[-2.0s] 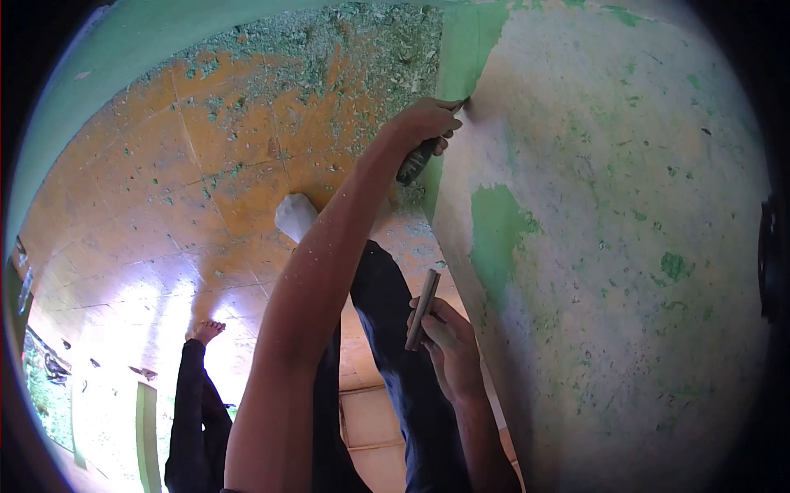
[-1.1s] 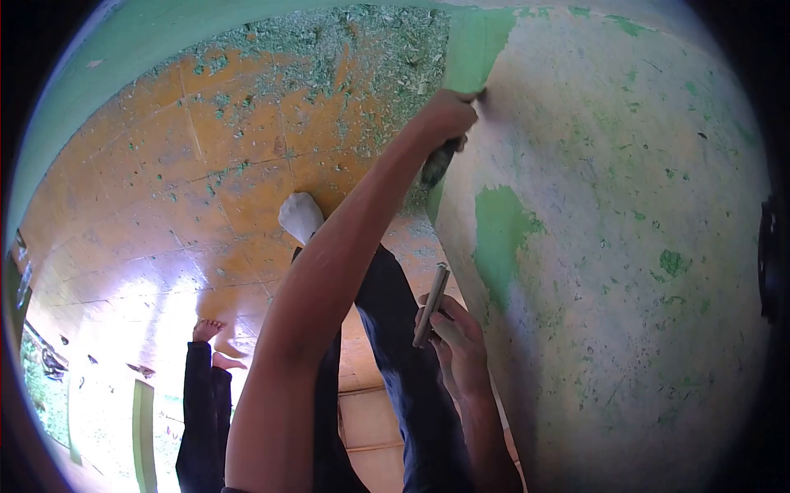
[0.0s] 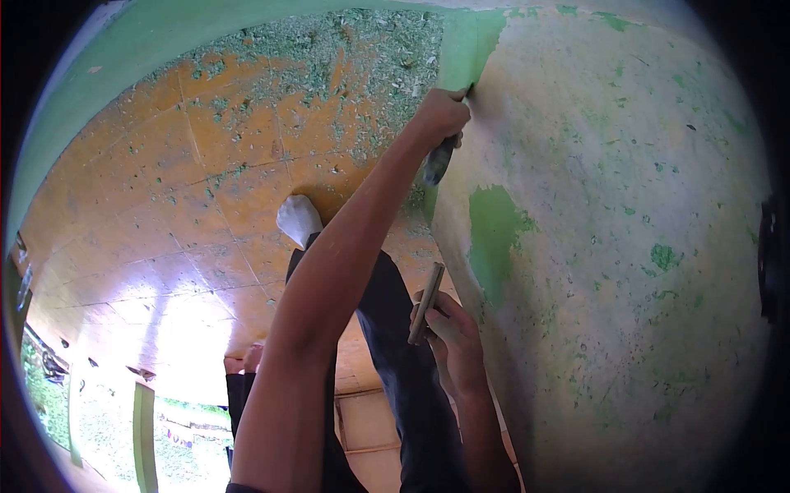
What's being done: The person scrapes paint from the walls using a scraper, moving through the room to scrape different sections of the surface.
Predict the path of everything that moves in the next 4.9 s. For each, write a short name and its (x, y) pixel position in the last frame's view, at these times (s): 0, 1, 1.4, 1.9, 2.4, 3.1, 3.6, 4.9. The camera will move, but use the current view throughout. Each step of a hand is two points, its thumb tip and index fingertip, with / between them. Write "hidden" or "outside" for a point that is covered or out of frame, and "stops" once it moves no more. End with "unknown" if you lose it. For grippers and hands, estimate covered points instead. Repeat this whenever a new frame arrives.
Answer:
black-handled paint scraper: (449, 136) (461, 136) (459, 105) (212, 334) (187, 445) outside outside (605, 427)
small flat scraper blade: (426, 303) (410, 299) (390, 319) (407, 465) outside outside outside (624, 396)
left hand: (471, 114)/(471, 94) (485, 99)/(486, 77) (469, 83)/(469, 77) (219, 331)/(212, 307) (199, 454)/(178, 426) outside outside (621, 401)/(621, 393)
right hand: (431, 308)/(415, 296) (414, 305)/(400, 293) (397, 325)/(383, 312) (419, 473)/(403, 457) outside outside outside (604, 431)/(606, 422)

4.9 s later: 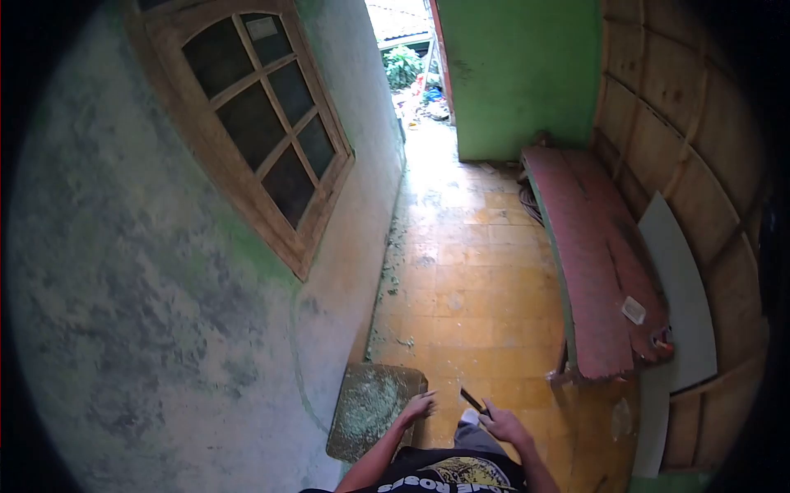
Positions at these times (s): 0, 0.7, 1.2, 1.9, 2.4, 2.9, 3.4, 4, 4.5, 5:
black-handled paint scraper: (481, 409) (525, 275) (535, 224) (508, 171) (490, 130) (422, 88) (405, 94) (407, 102) (420, 114) (400, 117)
small flat scraper blade: (426, 394) (405, 338) (416, 250) (407, 201) (418, 122) (422, 92) (407, 94) (411, 98) (416, 96) hidden
left hand: (432, 397)/(437, 390) (415, 340)/(409, 338) (416, 244)/(418, 253) (409, 197)/(411, 205) (422, 117)/(421, 126) (421, 89)/(427, 93) (402, 95)/(408, 96) (404, 99)/(408, 102) (416, 115)/(416, 120) (399, 115)/(396, 122)
right hand: (480, 418)/(486, 399) (542, 293)/(544, 298) (527, 222)/(530, 226) (507, 170)/(503, 175) (487, 130)/(486, 133) (423, 85)/(426, 89) (406, 91)/(409, 94) (413, 96)/(411, 100) (416, 97)/(415, 99) (413, 111)/(413, 112)

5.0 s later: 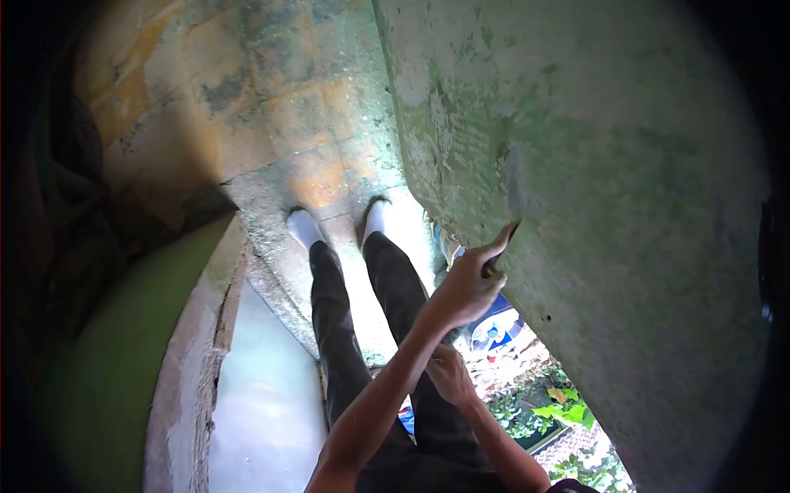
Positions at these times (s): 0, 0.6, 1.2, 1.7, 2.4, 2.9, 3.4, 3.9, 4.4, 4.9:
black-handled paint scraper: (486, 271) (480, 264) (473, 228) (479, 255) (478, 184) (491, 188) (499, 187) (498, 176) (502, 210) (491, 154)
left hand: (503, 278)/(502, 229) (487, 264)/(499, 218) (481, 225)/(486, 177) (485, 257)/(497, 210) (479, 197)/(487, 158) (488, 191)/(501, 141) (495, 192)/(509, 137) (492, 188)/(508, 132) (500, 208)/(516, 157) (489, 163)/(492, 117)
right hand: (421, 354)/(422, 350) (398, 348)/(397, 337) (390, 333)/(389, 327) (391, 337)/(389, 326) (399, 320)/(395, 321) (405, 324)/(401, 315) (413, 317)/(407, 315) (407, 309)/(406, 305) (413, 318)/(414, 316) (416, 319)/(415, 317)

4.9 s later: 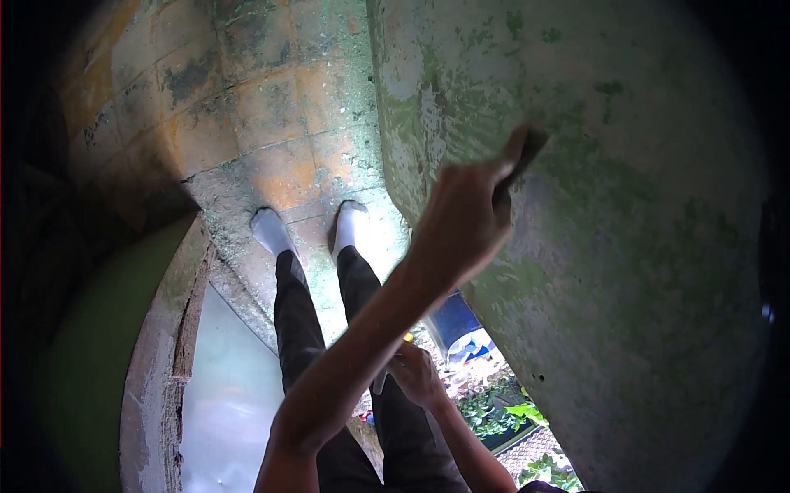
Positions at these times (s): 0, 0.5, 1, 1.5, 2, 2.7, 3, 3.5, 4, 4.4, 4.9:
black-handled paint scraper: (504, 187) (499, 265) (487, 159) (471, 221) (506, 205) (503, 220) (509, 227) (516, 269) (499, 176) (495, 203) (497, 272)
left hand: (499, 200)/(510, 135) (499, 258)/(527, 195) (498, 160)/(492, 156) (497, 152)/(496, 157) (514, 202)/(518, 142) (502, 213)/(529, 156) (508, 223)/(535, 164) (514, 271)/(542, 206) (498, 180)/(511, 129) (498, 197)/(510, 173) (498, 268)/(523, 207)
right hand: (390, 360)/(388, 356) (388, 359)/(391, 356) (387, 353)/(390, 351) (389, 353)/(391, 351) (399, 352)/(397, 339) (393, 352)/(391, 337) (398, 350)/(398, 334) (405, 356)/(405, 344) (393, 341)/(395, 338) (392, 351)/(393, 339) (403, 358)/(404, 339)

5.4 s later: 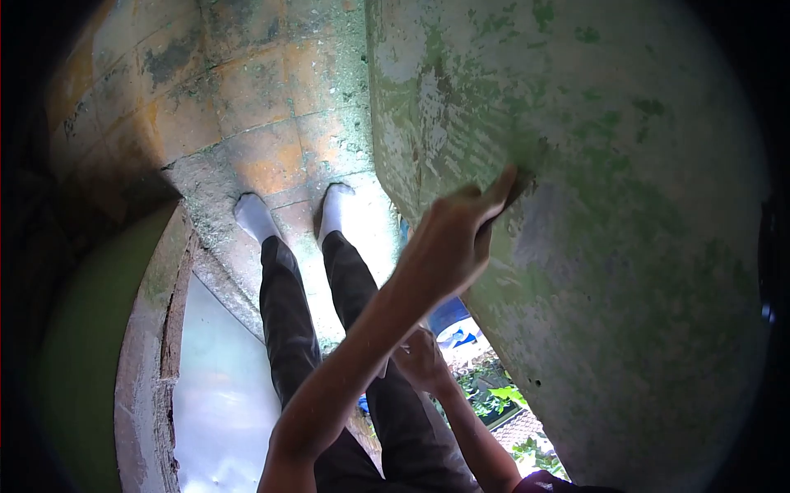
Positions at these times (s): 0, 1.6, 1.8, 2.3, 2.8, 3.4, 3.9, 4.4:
black-handled paint scraper: (486, 224) (472, 297) (475, 231) (482, 270) (487, 237) (454, 165) (486, 230) (500, 268)
small flat scraper blade: (385, 365) (388, 327) (386, 364) (383, 362) (381, 360) (387, 347) (385, 350) (387, 358)
left hand: (485, 223)/(511, 165) (475, 280)/(499, 236) (475, 233)/(497, 190) (483, 260)/(503, 234) (477, 239)/(515, 191) (478, 179)/(478, 136) (537, 174)/(524, 202) (560, 188)/(549, 222)
right hand: (384, 342)/(386, 330) (393, 358)/(390, 335) (388, 346)/(387, 333) (392, 345)/(393, 337) (383, 340)/(380, 331) stops

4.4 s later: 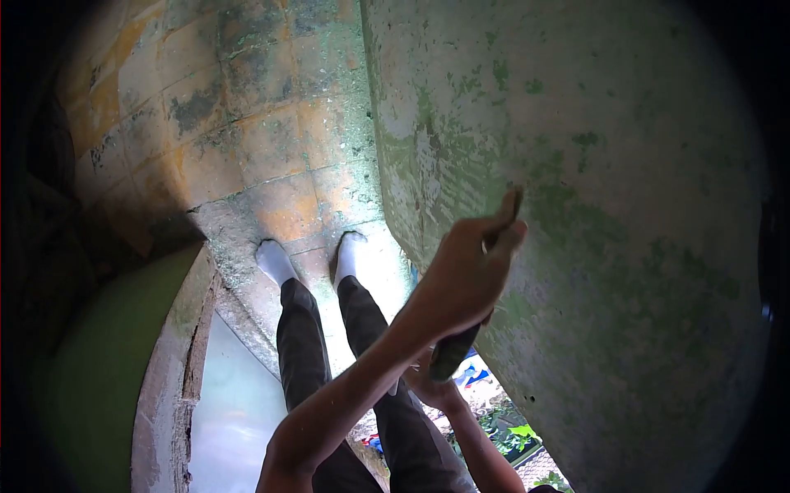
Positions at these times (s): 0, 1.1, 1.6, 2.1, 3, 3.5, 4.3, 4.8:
black-handled paint scraper: (476, 293) (440, 165) (444, 147) (463, 169) (450, 146) (452, 139) (502, 151) (506, 198)
small flat scraper blade: (395, 383) (385, 350) (381, 351) (383, 347) (385, 344) (388, 345) (432, 333) (499, 375)
left hand: (520, 222)/(517, 252) (493, 120)/(488, 129) (485, 93)/(483, 118) (504, 106)/(501, 138) (496, 83)/(489, 97) (496, 78)/(490, 84) (533, 134)/(524, 116) (553, 158)/(541, 133)
right hand: (389, 365)/(393, 357) (382, 342)/(384, 337) (379, 341)/(381, 338) (380, 335)/(382, 333) (384, 331)/(386, 330) (385, 334)/(385, 331) (432, 321)/(430, 320) (531, 350)/(508, 355)

